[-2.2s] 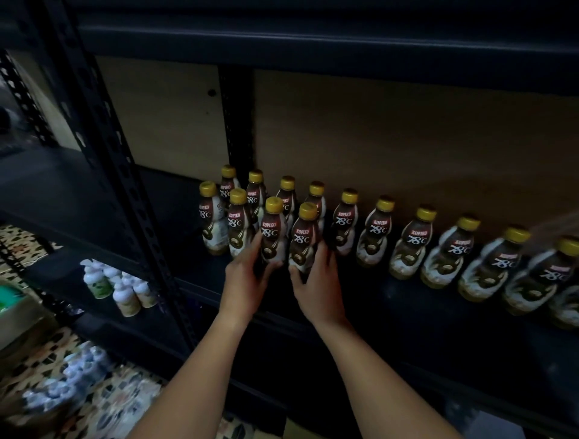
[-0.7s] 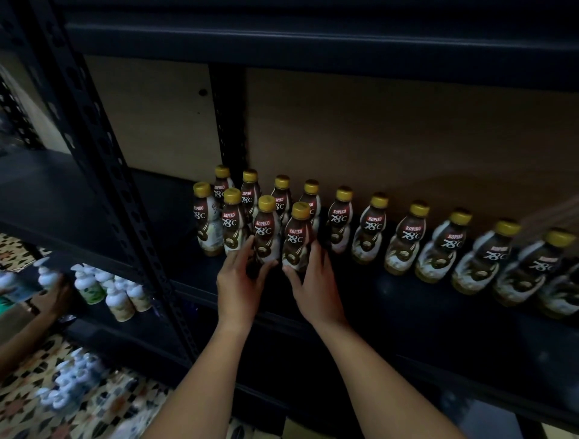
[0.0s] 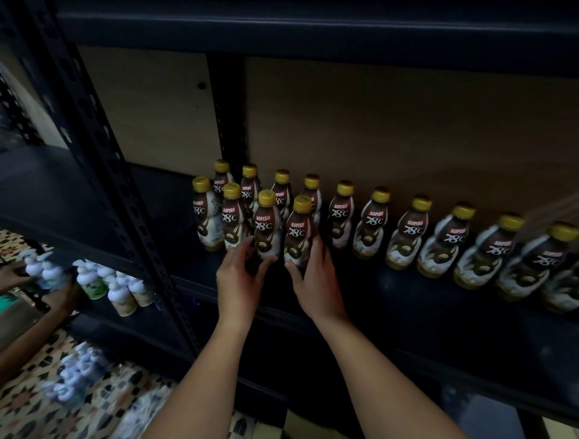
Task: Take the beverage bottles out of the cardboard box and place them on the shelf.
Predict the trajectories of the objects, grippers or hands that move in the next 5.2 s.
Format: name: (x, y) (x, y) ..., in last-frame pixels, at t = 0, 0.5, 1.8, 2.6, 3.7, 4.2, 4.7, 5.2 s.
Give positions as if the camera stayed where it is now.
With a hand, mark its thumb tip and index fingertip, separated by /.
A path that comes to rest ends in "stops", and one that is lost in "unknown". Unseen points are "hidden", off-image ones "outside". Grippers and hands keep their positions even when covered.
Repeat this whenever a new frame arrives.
yellow-capped Kopiko coffee bottle: hidden hidden outside outside outside outside outside (380, 424)
yellow-capped Kopiko coffee bottle: hidden hidden outside outside outside outside outside (430, 437)
left hand: (274, 259)/(256, 238) (272, 260)/(257, 240) outside outside outside outside outside (404, 400)/(407, 406)
right hand: (287, 263)/(314, 230) (288, 263)/(317, 229) outside outside outside outside outside (396, 429)/(409, 416)

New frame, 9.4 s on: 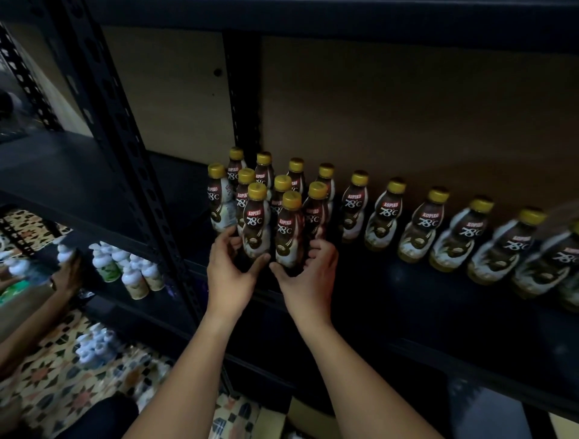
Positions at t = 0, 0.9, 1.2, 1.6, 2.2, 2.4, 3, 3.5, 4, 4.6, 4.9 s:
yellow-capped Kopiko coffee bottle: (289, 231) hidden hidden hidden hidden hidden hidden (279, 226) stops
yellow-capped Kopiko coffee bottle: hidden outside outside outside outside outside outside (351, 422) (382, 307) (375, 274) (371, 275)
yellow-capped Kopiko coffee bottle: hidden outside outside outside outside outside outside outside (453, 356) (427, 295) (425, 289)
left hand: (270, 258)/(239, 228) outside outside outside outside outside outside (360, 437)/(354, 413) (403, 327)/(391, 292) (395, 302)/(376, 250) (377, 311)/(366, 265)
right hand: (271, 266)/(308, 243) outside outside outside outside outside outside (363, 420)/(366, 424) (426, 303)/(425, 303) (402, 302)/(429, 256) (393, 325)/(419, 279)

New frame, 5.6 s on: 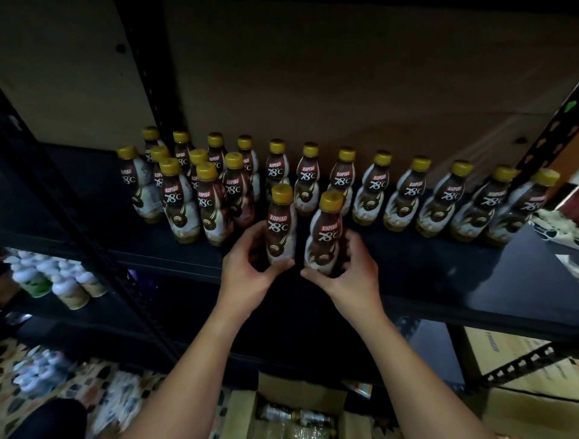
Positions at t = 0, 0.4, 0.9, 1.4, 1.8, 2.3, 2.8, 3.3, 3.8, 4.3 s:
yellow-capped Kopiko coffee bottle: (280, 226) (258, 207) (246, 204) stops
yellow-capped Kopiko coffee bottle: (324, 234) (302, 215) (287, 208) stops
yellow-capped Kopiko coffee bottle: (317, 419) (317, 419) (317, 419) (317, 419) (317, 419) (317, 419) (317, 419) (317, 419) (310, 419) (310, 430)
left hand: (294, 259)/(272, 221) (272, 237)/(248, 205) (258, 234)/(235, 202) (257, 235)/(243, 213) (253, 237)/(244, 218) (247, 252)/(234, 233) (278, 322)/(271, 315) (274, 429)/(271, 411) (278, 427)/(281, 406) (278, 418)/(281, 404)
right hand: (301, 272)/(330, 232) (282, 252)/(308, 217) (266, 242)/(298, 203) (268, 241)/(295, 207) (272, 243)/(293, 212) (279, 257)/(309, 213) (324, 324)/(325, 318) outside (317, 438)/(320, 414) (311, 428)/(317, 421)

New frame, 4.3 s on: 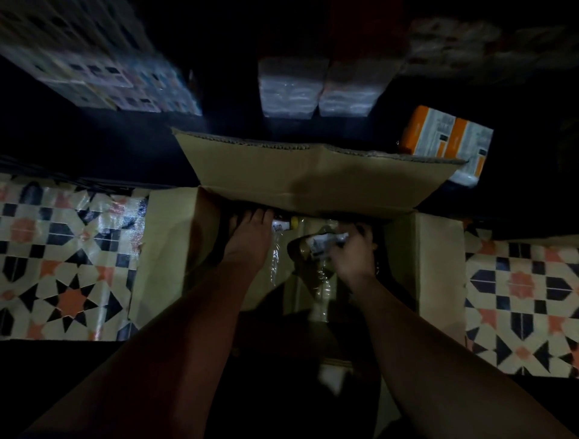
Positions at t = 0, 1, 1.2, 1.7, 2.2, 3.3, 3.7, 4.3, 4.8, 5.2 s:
yellow-capped Kopiko coffee bottle: (271, 224) (270, 266) (271, 262) hidden hidden hidden hidden hidden hidden hidden
yellow-capped Kopiko coffee bottle: (327, 243) (309, 268) (308, 263) hidden hidden hidden hidden hidden hidden hidden
left hand: (263, 230)/(268, 208) (279, 276)/(266, 255) (283, 275)/(273, 253) (295, 296)/(239, 237) unknown
right hand: (330, 240)/(340, 229) (297, 265)/(309, 254) (295, 256)/(310, 243) (295, 271)/(358, 206) unknown

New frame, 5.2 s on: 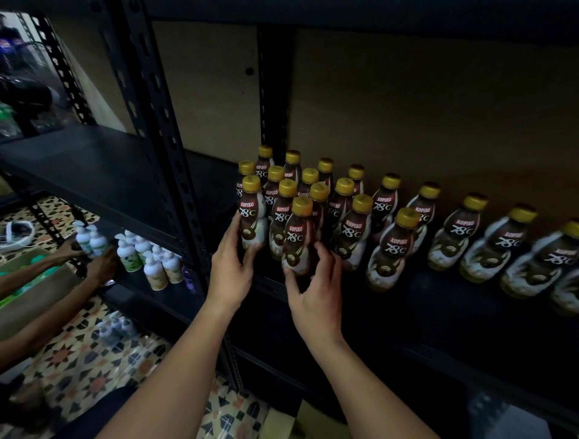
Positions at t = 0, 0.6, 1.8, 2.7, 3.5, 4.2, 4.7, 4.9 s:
yellow-capped Kopiko coffee bottle: outside outside outside outside outside outside (446, 403) (479, 342)
left hand: (259, 242)/(242, 210) (259, 243)/(241, 210) (266, 290)/(247, 274) outside/(289, 434) outside/(290, 436) outside/(305, 415) (403, 367)/(411, 355) (424, 333)/(425, 321)
right hand: (286, 270)/(314, 244) (289, 271)/(318, 247) (319, 328)/(330, 307) outside outside outside (420, 422)/(448, 401) (450, 359)/(483, 337)

